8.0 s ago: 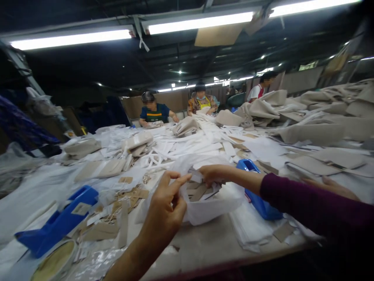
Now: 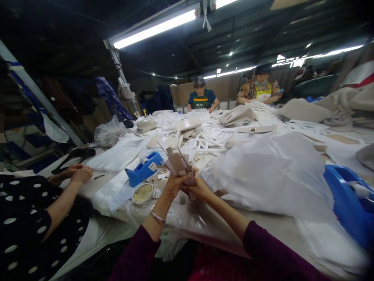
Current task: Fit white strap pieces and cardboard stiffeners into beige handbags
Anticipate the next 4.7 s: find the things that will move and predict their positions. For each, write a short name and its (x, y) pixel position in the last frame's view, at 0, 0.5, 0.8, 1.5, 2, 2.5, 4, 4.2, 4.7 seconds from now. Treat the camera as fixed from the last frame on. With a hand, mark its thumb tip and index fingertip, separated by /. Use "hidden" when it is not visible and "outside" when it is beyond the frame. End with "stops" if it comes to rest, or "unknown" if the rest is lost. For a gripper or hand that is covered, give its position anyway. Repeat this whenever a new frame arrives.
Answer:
bundle of beige and white strips: (181, 170) (182, 170) (183, 170) (184, 172) (183, 171) (181, 172) (178, 166) (179, 166) (185, 153)

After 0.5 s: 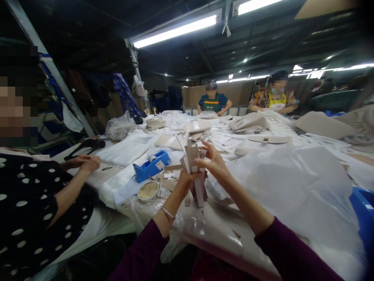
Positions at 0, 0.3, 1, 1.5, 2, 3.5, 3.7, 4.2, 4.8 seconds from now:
bundle of beige and white strips: (193, 172) (193, 172) (194, 174) (194, 173) (190, 174) (188, 168) (188, 168) (197, 155) (201, 177)

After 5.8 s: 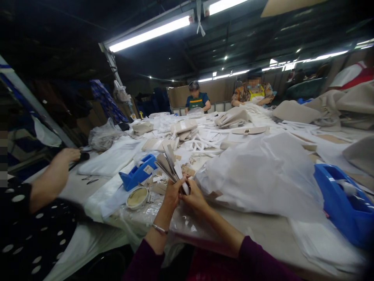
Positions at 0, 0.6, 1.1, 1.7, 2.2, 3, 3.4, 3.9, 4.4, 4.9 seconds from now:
bundle of beige and white strips: (174, 172) (167, 170) (164, 167) (168, 183) (172, 195) (170, 191) (167, 189) (166, 190) (164, 185) (174, 176)
bunch of long beige and white strips: hidden hidden hidden hidden hidden hidden hidden (168, 151) (197, 162) (187, 167)
left hand: (186, 177)/(186, 173) (176, 169)/(172, 163) (184, 175)/(178, 166) (177, 199)/(181, 195) (176, 215)/(183, 208) (174, 207)/(181, 203) (174, 206)/(181, 200) (174, 202)/(182, 197) (171, 195)/(178, 191) (182, 183)/(183, 180)
right hand: (182, 194)/(183, 179) (195, 184)/(189, 181) (189, 178)/(183, 175) (192, 167)/(190, 165) (186, 163)/(186, 162) (185, 151)/(187, 152) (177, 147)/(172, 154) (162, 146)/(163, 152) (173, 144)/(180, 147) (160, 160)/(170, 157)

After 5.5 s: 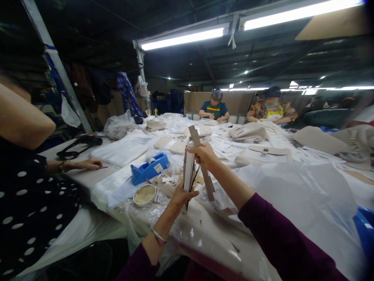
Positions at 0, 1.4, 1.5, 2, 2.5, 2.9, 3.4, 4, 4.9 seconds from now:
bundle of beige and white strips: (188, 181) (188, 192) (188, 191) (188, 194) (189, 194) (188, 194) (185, 190) (186, 188) (175, 212)
bunch of long beige and white strips: (203, 165) (218, 155) (216, 167) (208, 162) (220, 172) (209, 163) (216, 148) (221, 149) (225, 154)
left hand: (200, 192)/(195, 182) (196, 195)/(191, 187) (197, 195)/(192, 186) (198, 195)/(192, 184) (198, 193)/(192, 183) (197, 194)/(192, 185) (195, 186)/(191, 182) (193, 191)/(188, 186) (158, 215)/(157, 211)
right hand: (187, 150)/(193, 152) (208, 127)/(211, 132) (199, 141)/(204, 146) (193, 147)/(198, 149) (196, 152)/(200, 153) (193, 149)/(197, 151) (220, 125)/(222, 124) (226, 130)/(228, 130) (229, 133)/(231, 133)

